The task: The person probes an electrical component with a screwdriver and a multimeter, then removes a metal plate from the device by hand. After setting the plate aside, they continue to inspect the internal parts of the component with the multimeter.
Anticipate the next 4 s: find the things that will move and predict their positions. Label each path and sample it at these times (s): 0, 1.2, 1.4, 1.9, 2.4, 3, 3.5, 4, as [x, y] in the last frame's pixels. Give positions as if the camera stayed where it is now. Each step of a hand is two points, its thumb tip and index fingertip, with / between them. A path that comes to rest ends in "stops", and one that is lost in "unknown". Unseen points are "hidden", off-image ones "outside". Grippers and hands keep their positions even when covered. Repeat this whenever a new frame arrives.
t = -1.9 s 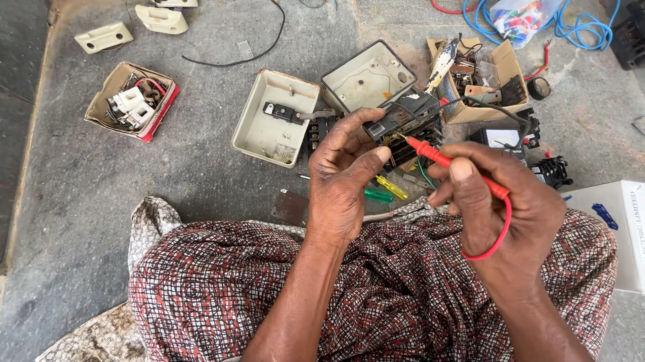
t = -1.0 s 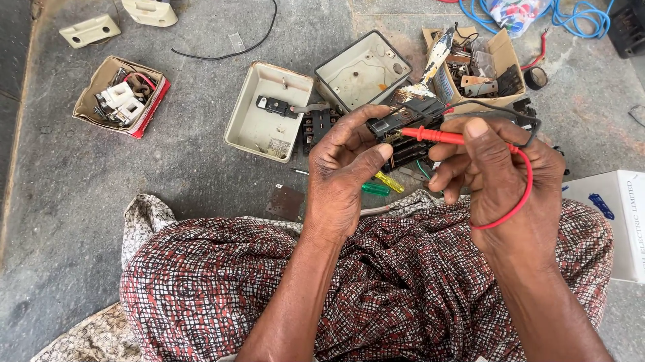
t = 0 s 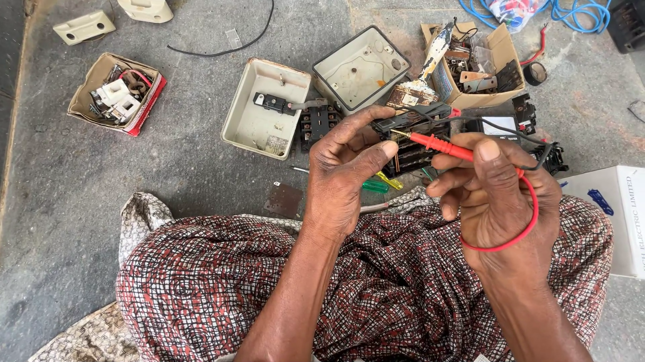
black relay block with attached wire: [413, 137] [410, 133] [408, 132] [410, 132] [411, 132] [410, 130] [411, 126] [408, 116]
red multimeter probe: [462, 153] [471, 160] [465, 155] [466, 153] [470, 151] [469, 168] [462, 181] [463, 185]
left hand: [396, 151]/[390, 111] [395, 153]/[386, 112] [396, 152]/[388, 110] [397, 152]/[389, 110] [398, 151]/[389, 108] [395, 151]/[388, 109] [392, 152]/[383, 107] [391, 149]/[377, 106]
right hand: [495, 145]/[463, 141] [467, 155]/[469, 149] [456, 150]/[459, 140] [463, 147]/[461, 139] [483, 146]/[468, 139] [484, 160]/[469, 153] [474, 176]/[460, 163] [470, 184]/[460, 169]

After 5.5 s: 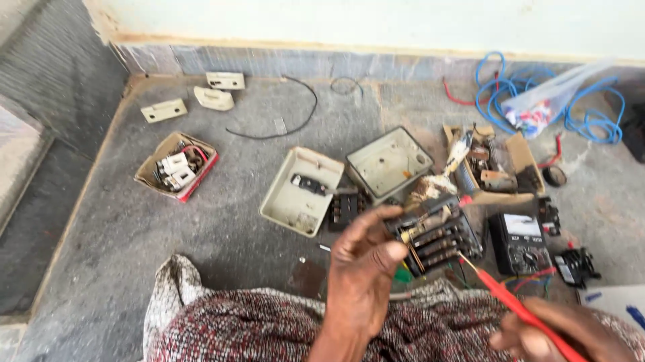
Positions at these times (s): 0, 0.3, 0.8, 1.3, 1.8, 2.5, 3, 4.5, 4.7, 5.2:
red multimeter probe: [519, 310] [512, 310] [486, 296] [475, 297] [491, 303] [496, 272] [500, 265] [511, 279] [524, 287] [477, 270]
left hand: [404, 246]/[396, 208] [407, 247]/[402, 211] [407, 247]/[400, 211] [407, 249]/[400, 214] [410, 251]/[402, 216] [422, 260]/[411, 219] [423, 261]/[417, 222] [415, 250]/[410, 217] [414, 250]/[408, 215] [418, 254]/[410, 220]
right hand: [526, 334]/[517, 308] [510, 327]/[504, 302] [493, 313]/[489, 293] [475, 309]/[477, 293] [484, 314]/[487, 295] [486, 269]/[491, 253] [486, 257]/[487, 251] [502, 274]/[505, 261] [521, 281]/[522, 267] [469, 270]/[474, 252]

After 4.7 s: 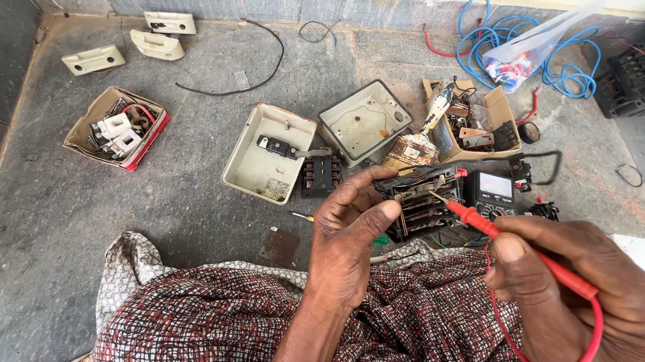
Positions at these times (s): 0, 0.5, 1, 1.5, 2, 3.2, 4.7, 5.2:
black relay block with attached wire: [420, 202] [417, 203] [419, 197] [419, 196] [420, 197] [423, 198] [569, 58] [487, 23]
red multimeter probe: [512, 243] [465, 229] [487, 239] [484, 236] [491, 235] [512, 246] hidden hidden
left hand: [397, 210]/[389, 174] [401, 214]/[392, 179] [390, 210]/[386, 173] [394, 209]/[388, 175] [395, 212]/[389, 176] [398, 213]/[391, 178] [507, 46]/[496, 1] [442, 19]/outside
right hand: [510, 237]/[510, 223] [456, 229]/[461, 210] [477, 237]/[483, 222] [473, 232]/[476, 218] [482, 230]/[485, 216] [515, 245]/[513, 231] unknown

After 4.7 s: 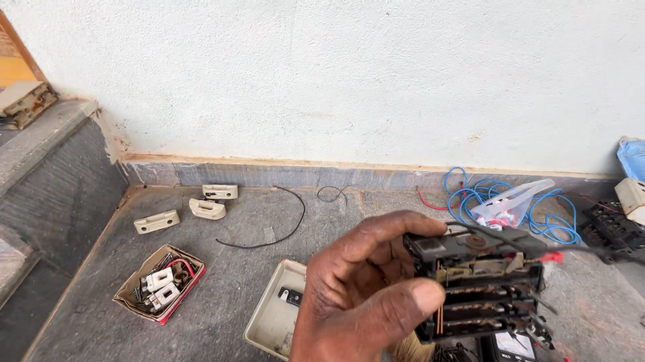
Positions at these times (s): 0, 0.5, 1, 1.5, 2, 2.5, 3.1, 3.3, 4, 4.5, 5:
black relay block with attached wire: [478, 284] [431, 242] [437, 254] [424, 248] [409, 244] [409, 246] [414, 251] [417, 252] [415, 253] [415, 259] [414, 265]
red multimeter probe: hidden hidden hidden [493, 326] [464, 295] [467, 298] [468, 299] [455, 305] [469, 295] [463, 297] [498, 309]
left hand: [429, 283]/[432, 232] [397, 247]/[398, 202] [407, 256]/[405, 213] [401, 256]/[397, 213] [391, 250]/[386, 216] [389, 252]/[384, 216] [400, 264]/[394, 224] [401, 266]/[394, 225] [403, 269]/[396, 229] [410, 272]/[404, 235] [394, 260]/[393, 231]

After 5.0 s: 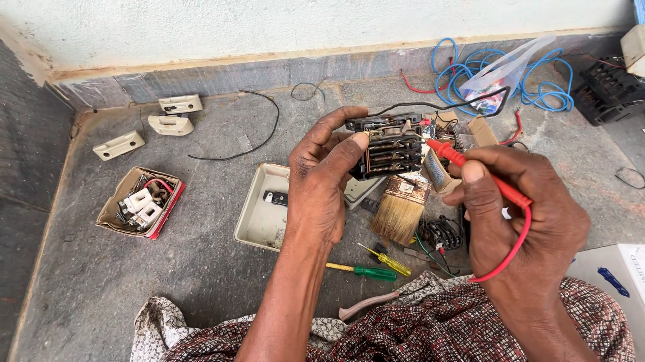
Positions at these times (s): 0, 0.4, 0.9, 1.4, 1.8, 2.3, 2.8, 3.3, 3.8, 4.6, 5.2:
black relay block with attached wire: [387, 146] [388, 149] [390, 155] [393, 156] [394, 156] [393, 158] [388, 155] stops
red multimeter probe: [475, 171] [473, 165] [475, 161] [474, 162] [475, 164] [478, 166] [475, 174] [466, 168] [465, 170] [464, 170] [458, 164]
left hand: [365, 143]/[362, 113] [366, 142]/[367, 113] [365, 144]/[371, 119] [370, 148]/[374, 119] [378, 153]/[378, 122] [377, 152]/[377, 125] [375, 150]/[374, 123] [381, 155]/[375, 122] [387, 157]/[381, 122] [390, 156]/[385, 123] [387, 156]/[382, 119]
right hand: [472, 170]/[477, 157] [476, 160]/[472, 151] [487, 156]/[474, 149] [489, 157]/[473, 155] [488, 161]/[472, 153] [481, 159]/[471, 157] [471, 175]/[473, 162] [460, 170]/[461, 155] [459, 172]/[460, 156] [458, 172]/[457, 157] [453, 169]/[454, 153]

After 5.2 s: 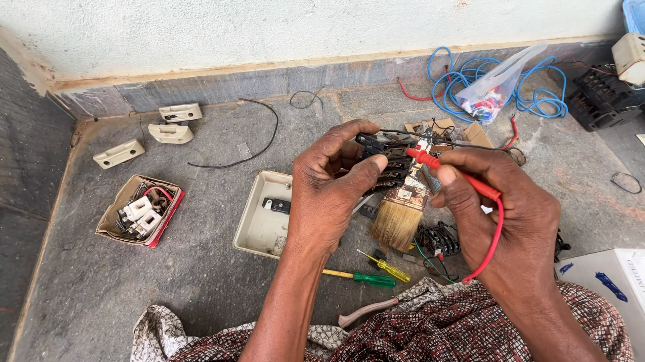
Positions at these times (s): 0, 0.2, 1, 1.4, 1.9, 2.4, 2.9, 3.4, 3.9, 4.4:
black relay block with attached wire: [385, 159] [380, 158] [391, 156] [391, 155] [389, 149] [384, 153] [429, 176] [409, 199] [405, 196] [402, 198]
red multimeter probe: [451, 172] [462, 184] [438, 184] [431, 188] [452, 201] [444, 212] stops
left hand: [383, 165]/[377, 128] [374, 162]/[369, 127] [369, 161]/[366, 131] [372, 163]/[367, 132] [365, 157]/[360, 129] [354, 157]/[355, 134] [388, 181]/[387, 165] [394, 169]/[402, 173] [390, 165]/[396, 185] [388, 166]/[396, 185]
right hand: [447, 178]/[448, 161] [460, 186]/[459, 170] [426, 192]/[429, 172] [424, 191]/[429, 172] [443, 209]/[449, 192] [511, 204]/[503, 178] [436, 193]/[442, 134] [420, 205]/[406, 153] [415, 197]/[398, 158] [415, 196]/[397, 160]

